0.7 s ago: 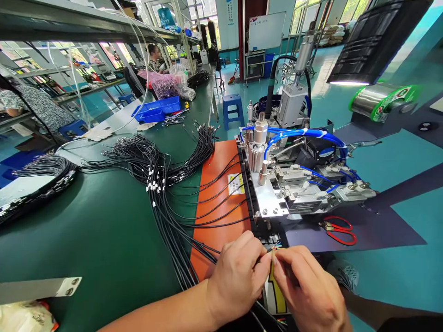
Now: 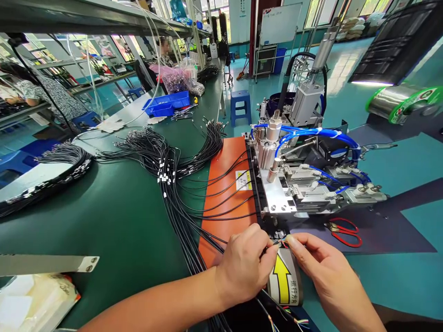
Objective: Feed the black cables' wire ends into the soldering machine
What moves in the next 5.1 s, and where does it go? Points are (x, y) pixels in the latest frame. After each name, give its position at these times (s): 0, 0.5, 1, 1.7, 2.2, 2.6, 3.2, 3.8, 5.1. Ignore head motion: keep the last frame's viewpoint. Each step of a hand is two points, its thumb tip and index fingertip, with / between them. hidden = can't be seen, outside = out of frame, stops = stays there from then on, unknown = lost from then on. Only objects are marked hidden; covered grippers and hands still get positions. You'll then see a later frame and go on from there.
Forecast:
black cable with colored wire ends: (276, 243) (277, 242) (277, 235) stops
left hand: (273, 247)/(271, 255) (273, 248)/(271, 255) (271, 243)/(279, 239) (267, 237)/(277, 237) (268, 238)/(276, 238) (268, 237)/(276, 238) (268, 239)/(278, 239) (266, 241)/(276, 240) (270, 241)/(279, 241)
right hand: (289, 240)/(280, 241) (287, 237)/(280, 236) (290, 232)/(283, 231) (287, 228)/(282, 230) (287, 228)/(283, 231) (287, 229)/(282, 231) (286, 228)/(280, 231) (291, 234)/(289, 236) (287, 234)/(286, 241)

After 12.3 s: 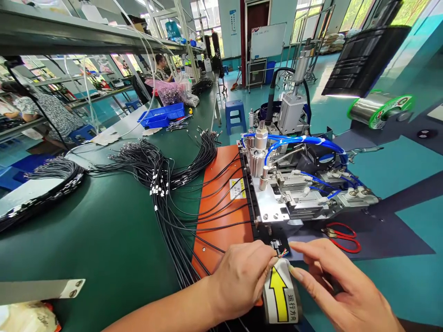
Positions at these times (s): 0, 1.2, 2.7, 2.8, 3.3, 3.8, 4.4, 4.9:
black cable with colored wire ends: (277, 257) (277, 252) (279, 254) (279, 254) (274, 251) (274, 242) stops
left hand: (275, 264)/(275, 267) (276, 262)/(273, 268) (276, 264)/(273, 269) (276, 264)/(273, 269) (263, 258)/(269, 260) (260, 252)/(272, 248) (258, 250)/(271, 247) (257, 248)/(271, 246)
right hand: (298, 270)/(291, 248) (295, 274)/(285, 249) (288, 247)/(293, 269) (287, 248)/(289, 267) (287, 245)/(285, 259) (282, 237)/(277, 238) stops

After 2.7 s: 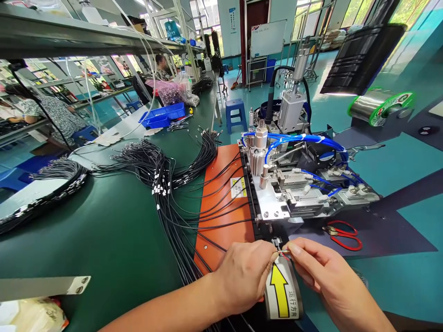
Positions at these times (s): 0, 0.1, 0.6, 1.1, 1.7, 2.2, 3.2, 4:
black cable with colored wire ends: (280, 252) (279, 252) (274, 248) (275, 240) stops
left hand: (276, 262)/(274, 266) (276, 261)/(274, 267) (264, 255)/(269, 258) (261, 250)/(273, 246) (259, 248)/(272, 244) (258, 245)/(272, 243) (257, 245)/(271, 244) (262, 251)/(270, 247)
right hand: (288, 244)/(293, 266) (287, 245)/(289, 264) (288, 243)/(285, 256) (282, 235)/(278, 236) (283, 235)/(278, 235) (283, 235)/(278, 236) stops

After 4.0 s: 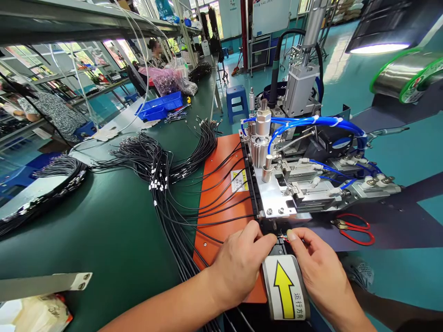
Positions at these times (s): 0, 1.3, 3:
right hand: (286, 233)/(282, 235) (292, 239)/(291, 246) unknown

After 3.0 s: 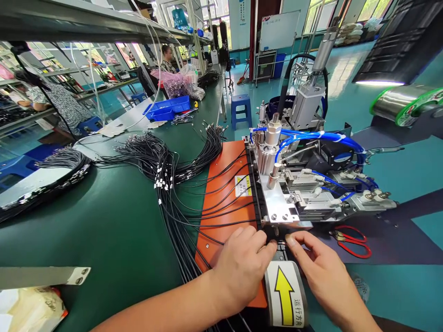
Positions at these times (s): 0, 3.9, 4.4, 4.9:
black cable with colored wire ends: (280, 243) (229, 231) stops
black cable with colored wire ends: hidden hidden (216, 296) (291, 259)
left hand: (270, 257)/(277, 246) (208, 112)/(203, 111) (212, 270)/(223, 265) (285, 270)/(295, 267)

